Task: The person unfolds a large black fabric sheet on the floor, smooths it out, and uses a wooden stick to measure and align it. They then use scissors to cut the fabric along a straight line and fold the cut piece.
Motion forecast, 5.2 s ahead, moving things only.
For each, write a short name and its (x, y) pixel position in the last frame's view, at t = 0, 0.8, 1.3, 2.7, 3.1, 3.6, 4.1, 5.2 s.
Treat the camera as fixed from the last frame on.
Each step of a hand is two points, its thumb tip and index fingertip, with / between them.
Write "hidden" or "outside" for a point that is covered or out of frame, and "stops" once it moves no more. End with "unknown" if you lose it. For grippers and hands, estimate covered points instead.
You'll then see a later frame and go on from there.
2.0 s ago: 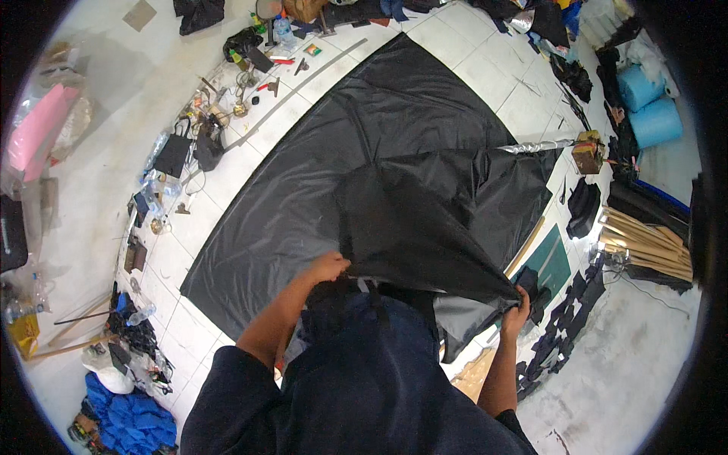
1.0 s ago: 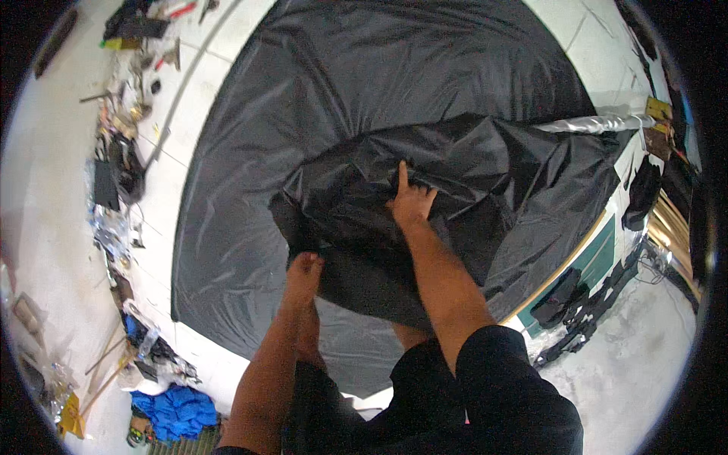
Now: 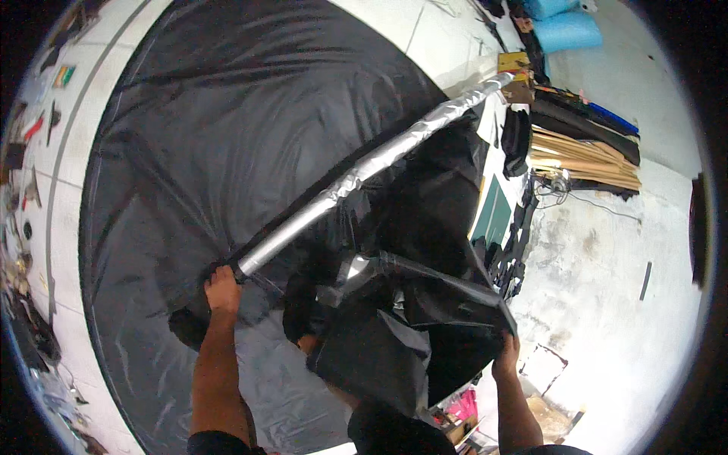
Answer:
black fabric sheet with silver backing: (415, 267) (394, 231) (398, 177) (355, 111) stops
silver fabric roll on a metal rod: (370, 168) (415, 88) (495, 36) hidden outside outside outside outside
left hand: (234, 284)/(226, 271) (150, 266)/(133, 244) unknown
right hand: (507, 327)/(501, 320) (489, 392)/(498, 388) (469, 357)/(479, 352) outside outside outside outside outside

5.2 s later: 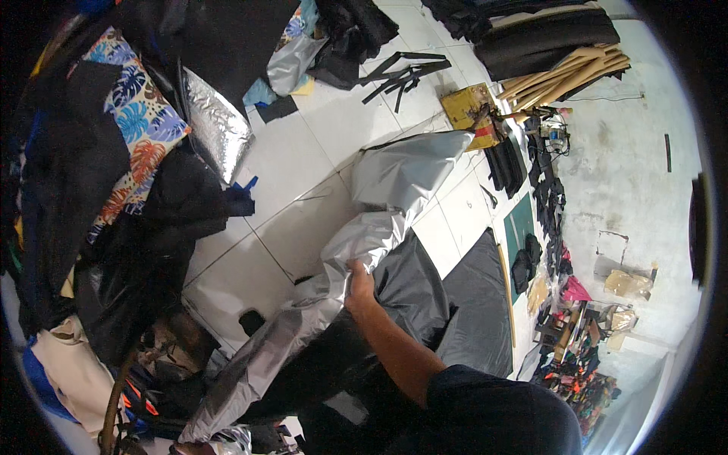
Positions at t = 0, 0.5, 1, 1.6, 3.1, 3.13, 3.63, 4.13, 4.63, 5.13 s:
black fabric sheet with silver backing: (398, 301) (398, 301) (398, 301) (398, 301) (398, 301) (398, 301) (398, 301) (398, 301) (346, 294) (377, 319)
silver fabric roll on a metal rod: (347, 262) (289, 302) (318, 260) (299, 274) (533, 285) stops
left hand: (166, 393)/(172, 390) (171, 397)/(177, 391) (180, 383)/(178, 383) (187, 363)/(194, 353) (182, 378)/(181, 377) (182, 378)/(182, 376) (179, 370)/(181, 371) (184, 386)/(181, 384) (257, 404)/(252, 406) (382, 395)/(370, 402)
right hand: (348, 260)/(344, 259) (365, 221)/(358, 219) (360, 212)/(363, 223) (390, 186)/(380, 189) (346, 387)/(340, 369) (349, 393)/(342, 375) (335, 398)/(335, 386) (321, 380)/(323, 363) (312, 336)/(317, 334) (410, 400)/(403, 395)

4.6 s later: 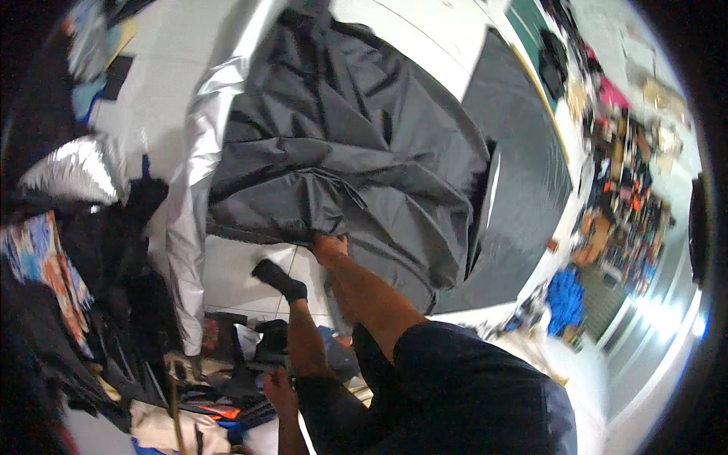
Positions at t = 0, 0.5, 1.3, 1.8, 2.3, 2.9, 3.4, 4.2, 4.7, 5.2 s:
black fabric sheet with silver backing: (347, 159) (520, 261) (542, 274) (581, 279) (615, 231) (659, 220) (651, 278) (597, 297) (614, 272) (618, 264)
left hand: (279, 370)/(278, 372) (391, 342)/(388, 341) (541, 292)/(505, 278) (568, 287)/(558, 271) (577, 273)/(568, 260) (669, 293)/(669, 283) (616, 423)/(614, 426) (551, 334)/(546, 322) (565, 315)/(560, 311) (585, 302)/(577, 291)
right hand: (311, 246)/(319, 239) (434, 348)/(427, 330) (505, 340)/(517, 325) (565, 370)/(566, 355) (582, 260)/(578, 240) (594, 264)/(578, 249) (576, 227)/(573, 218) (621, 237)/(620, 220) (611, 222)/(611, 218) (609, 218)/(609, 216)

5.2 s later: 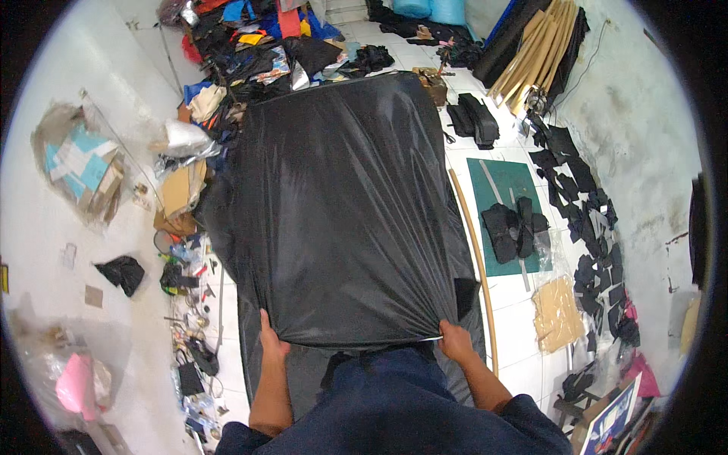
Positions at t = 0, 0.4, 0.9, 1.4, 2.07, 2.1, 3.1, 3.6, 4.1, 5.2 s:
black fabric sheet with silver backing: (341, 216) (335, 227) (342, 272) (347, 307) (387, 333) (382, 332) (301, 365) (324, 348) (328, 386) (303, 403)
left hand: (262, 310)/(280, 306) (244, 290)/(261, 279) (271, 368)/(287, 360) (285, 414)/(297, 404) (279, 425)/(290, 408) (277, 426)/(287, 408) (245, 413)/(258, 406) (241, 408)/(254, 395) (209, 413)/(221, 403) outside
right hand: (444, 336)/(445, 329) (467, 267)/(462, 253) (446, 367)/(451, 357) (469, 396)/(469, 386) (488, 363)/(487, 346) (488, 367)/(487, 350) (441, 428)/(443, 420) (434, 403)/(442, 391) (396, 432)/(409, 421) outside/(424, 451)

